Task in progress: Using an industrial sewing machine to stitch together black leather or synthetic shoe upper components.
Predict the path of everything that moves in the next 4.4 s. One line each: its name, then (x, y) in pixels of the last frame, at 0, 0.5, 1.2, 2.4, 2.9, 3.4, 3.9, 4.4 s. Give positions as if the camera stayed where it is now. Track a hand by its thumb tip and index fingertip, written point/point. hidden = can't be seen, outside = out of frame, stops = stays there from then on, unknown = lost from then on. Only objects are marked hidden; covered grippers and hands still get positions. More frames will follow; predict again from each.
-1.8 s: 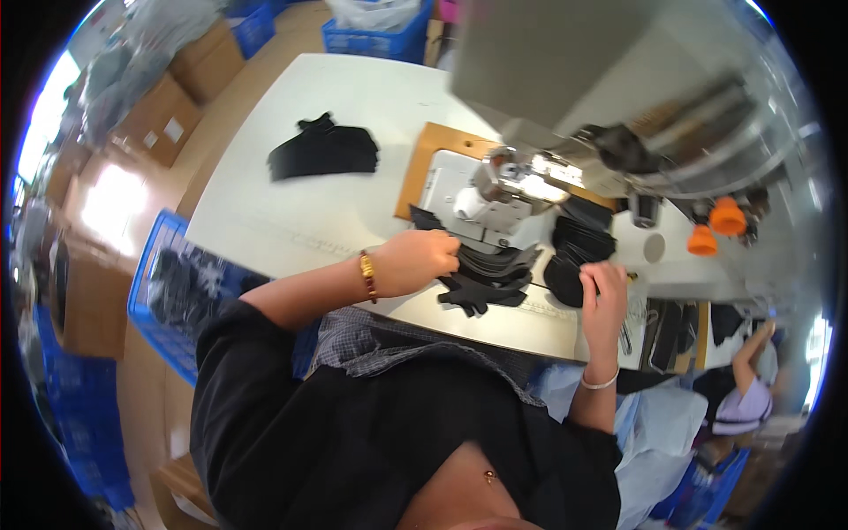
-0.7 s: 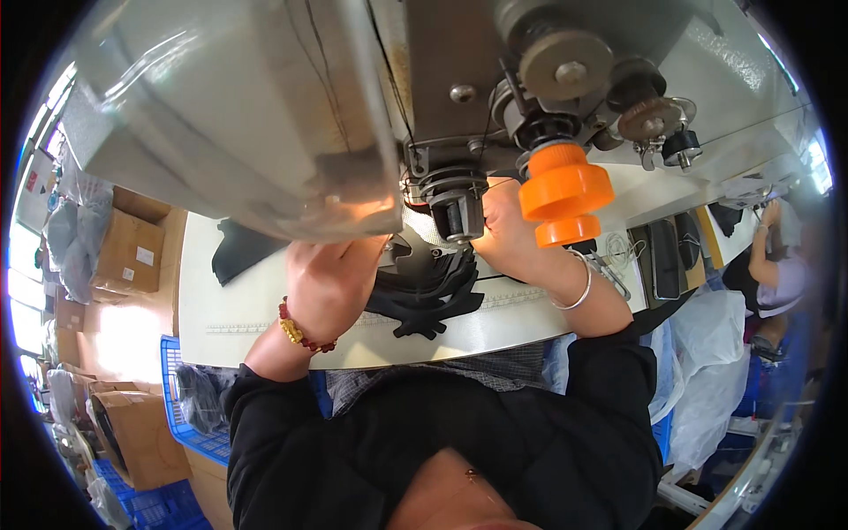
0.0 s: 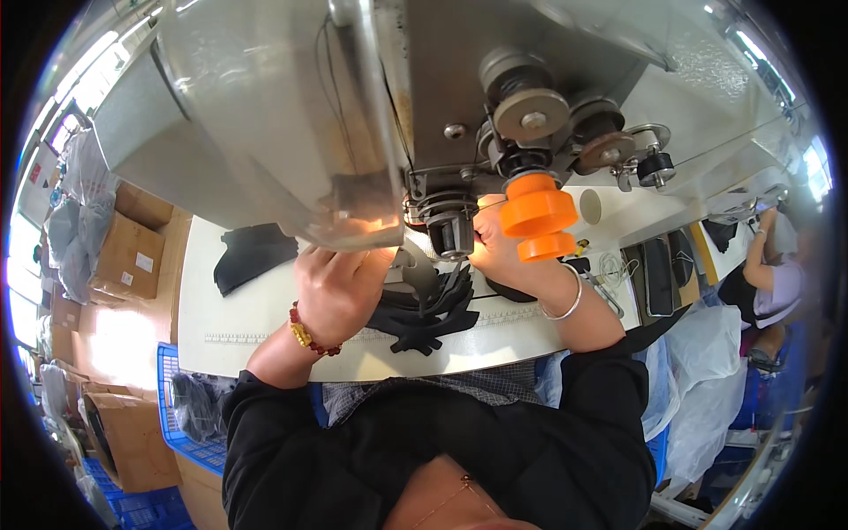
black curved shoe piece with forked tab: (416, 268) (418, 269) (419, 271) (411, 281) (407, 276) (405, 282) (395, 274) hidden
black rounded shoe panel: (424, 244) hidden hidden (427, 272) (423, 261) (411, 257) (401, 262) hidden
left hand: (375, 261)/(374, 257) (385, 262)/(391, 237) (388, 262)/(390, 253) (377, 268)/(390, 256) (372, 255)/(382, 239) (373, 266)/(382, 247) (368, 266)/(378, 243) (360, 266)/(358, 266)
right hand: (450, 247)/(436, 238) (465, 240)/(479, 242) (464, 246)/(465, 240) (451, 269)/(442, 258) (434, 267)/(430, 251) (442, 273)/(434, 265) (433, 265)/(422, 252) (433, 253)/(419, 243)

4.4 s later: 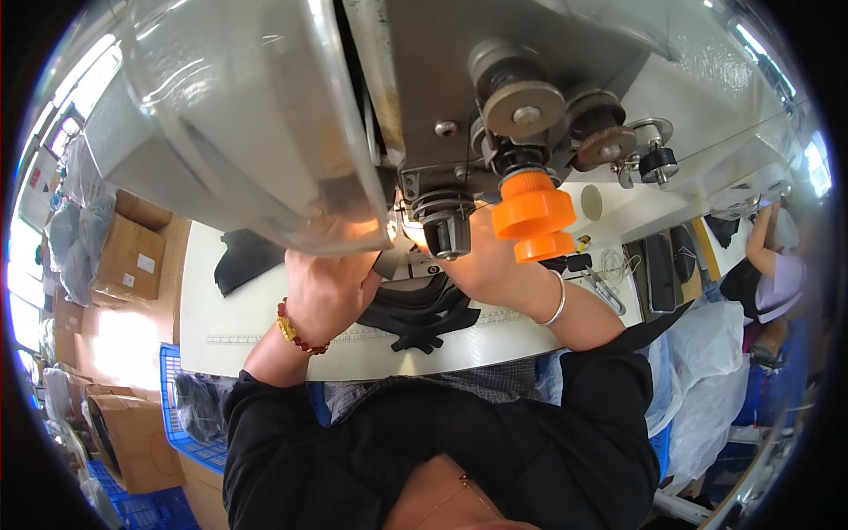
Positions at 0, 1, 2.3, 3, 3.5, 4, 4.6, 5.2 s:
black curved shoe piece with forked tab: hidden hidden (393, 231) (298, 230) (259, 230) (258, 240) (247, 253) (247, 253)
black rounded shoe panel: hidden hidden (410, 234) (306, 240) (264, 244) (267, 254) (255, 267) (255, 267)
black rounded shoe panel: hidden hidden hidden (480, 313) (480, 313) (515, 284) (519, 282) (503, 263)
left hand: (359, 265)/(357, 265) (387, 257)/(392, 248) (376, 232)/(368, 231) (398, 156)/(408, 156) (246, 230)/(249, 227) (234, 254)/(226, 250) (387, 323)/(388, 317) (372, 322)/(378, 315)
right hand: (433, 251)/(419, 241) (442, 250)/(420, 243) (437, 240)/(420, 226) (444, 228)/(432, 215) (513, 245)/(503, 229) (535, 293)/(534, 275) (533, 305)/(534, 278) (530, 261)/(520, 244)

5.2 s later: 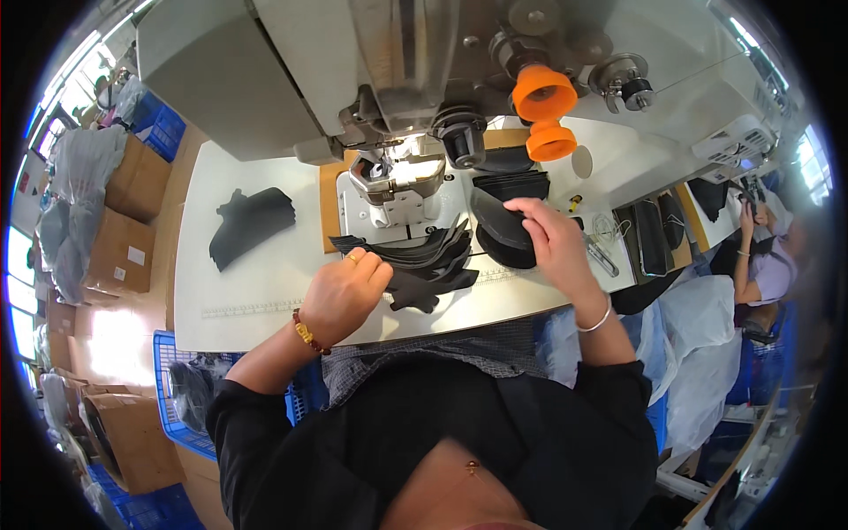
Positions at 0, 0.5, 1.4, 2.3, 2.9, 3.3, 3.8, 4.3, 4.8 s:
black curved shoe piece with forked tab: (417, 281) (420, 231) (420, 230) (426, 223) (422, 220) (413, 227) (411, 228) (416, 243) (409, 237)
black rounded shoe panel: (501, 220) (437, 200) (418, 201) hidden hidden (428, 213) (425, 210) (427, 221) (420, 221)
left hand: (372, 283)/(379, 275) (379, 215)/(391, 193) (373, 203)/(382, 190) (390, 213)/(398, 202) (387, 221)/(393, 197) (375, 219)/(374, 218) (384, 220)/(377, 221) (387, 224)/(398, 205) (377, 213)/(376, 204)
right hand: (527, 219)/(517, 202) (473, 192)/(458, 185) (469, 200)/(454, 186) (473, 195)/(448, 189) (461, 201)/(450, 198) (447, 217)/(433, 207) (444, 212)/(430, 202) (452, 218)/(452, 213) (444, 216)/(427, 203)

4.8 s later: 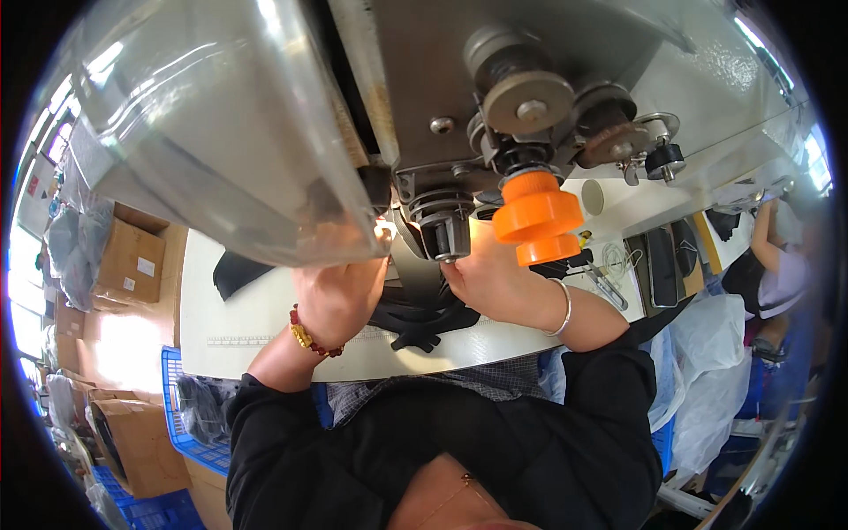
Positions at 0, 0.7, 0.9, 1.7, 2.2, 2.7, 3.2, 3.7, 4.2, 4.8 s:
black curved shoe piece with forked tab: (408, 278) (409, 279) (407, 274) (415, 269) (418, 266) hidden hidden hidden (402, 238) (299, 243)
black rounded shoe panel: (419, 265) (412, 263) (411, 258) hidden hidden hidden hidden hidden (416, 239) (308, 254)
left hand: (373, 258)/(371, 251) (371, 260)/(370, 252) (369, 264)/(358, 266) (386, 272)/(398, 257) (389, 270)/(399, 257) (375, 258)/(370, 241) (377, 259)/(372, 250) (382, 247)/(378, 231) (376, 237)/(375, 235) (326, 164)/(330, 149)
right hand: (443, 260)/(425, 248) (429, 274)/(423, 263) (431, 267)/(423, 259) (438, 253)/(420, 238) (439, 261)/(424, 245) (442, 249)/(425, 236) (434, 250)/(428, 238) (439, 239)/(424, 225) (443, 245)/(425, 230) (518, 298)/(523, 281)

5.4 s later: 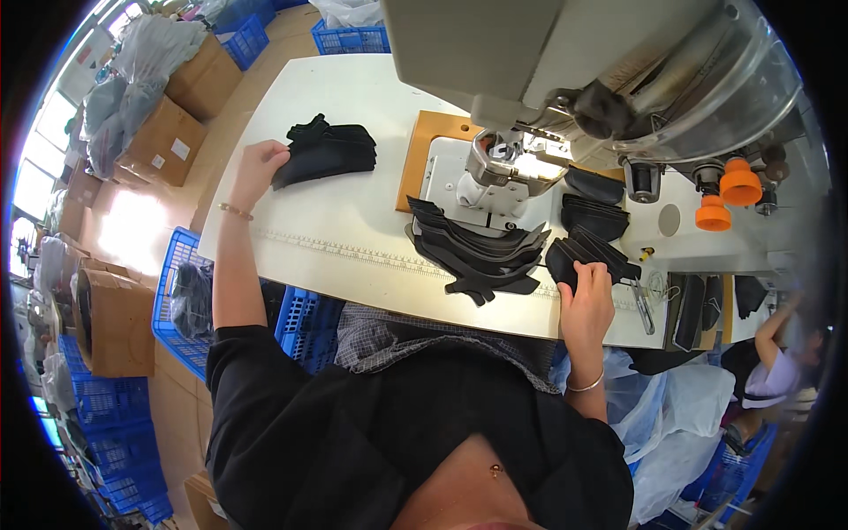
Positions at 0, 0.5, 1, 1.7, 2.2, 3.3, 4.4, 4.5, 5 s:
black curved shoe piece with forked tab: (325, 146) (351, 143) stops
black rounded shoe panel: (326, 163) (355, 157) stops
black curved shoe piece with forked tab: (474, 262) (474, 262) (480, 263) (503, 232) (529, 208) (532, 214) (533, 206) (521, 214) (504, 222)
black rounded shoe panel: (563, 264) (565, 264) (561, 269) (569, 223) (538, 207) (537, 202) (533, 200) (533, 200) (519, 203)
left hand: (287, 155)/(286, 155) (422, 246)/(427, 241) (441, 263)/(449, 255) (464, 199)/(489, 189) (489, 189)/(500, 181) (484, 194)/(491, 182) (496, 198)/(498, 189) (488, 203)/(487, 195) (472, 193)/(486, 178)
right hand: (563, 288)/(578, 264) (566, 288)/(579, 263) (566, 288)/(577, 270) (585, 220)/(587, 211) (548, 211)/(555, 198) (549, 203)/(558, 207) (548, 209)/(549, 211) (541, 213)/(539, 214) (545, 227)/(539, 215)

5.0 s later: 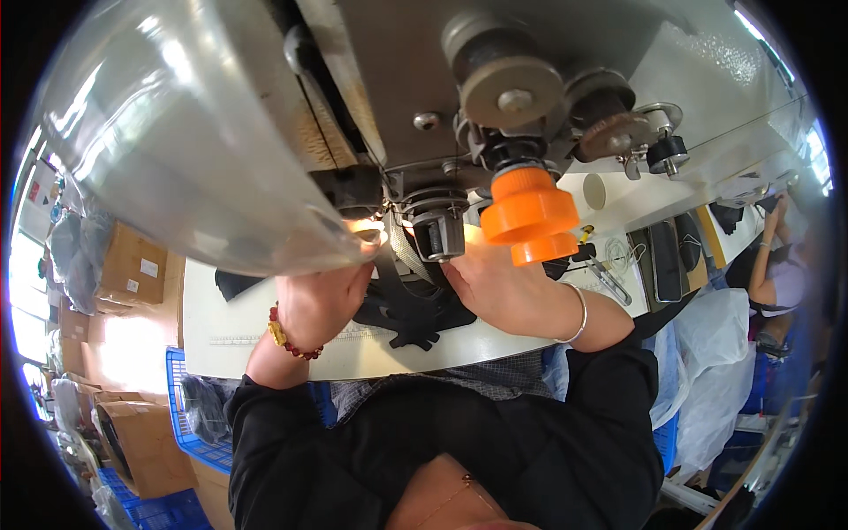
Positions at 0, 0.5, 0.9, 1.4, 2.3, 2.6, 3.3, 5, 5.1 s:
black curved shoe piece with forked tab: (395, 285) (402, 275) (399, 271) (401, 283) (394, 268) (395, 262) hidden hidden hidden
left hand: (365, 262)/(369, 246) (374, 270)/(367, 270) (371, 261)/(364, 257) (372, 262)/(380, 247) (359, 263)/(359, 258) (362, 271)/(377, 239) (382, 267)/(394, 255) (375, 245)/(365, 244) (374, 245)/(363, 244)
right hand: (446, 267)/(436, 258) (449, 266)/(422, 252) (440, 261)/(418, 248) (434, 271)/(426, 259) (427, 256)/(419, 247) (450, 244)/(423, 232) (443, 250)/(422, 244) (436, 243)/(427, 231) (439, 244)/(425, 232)

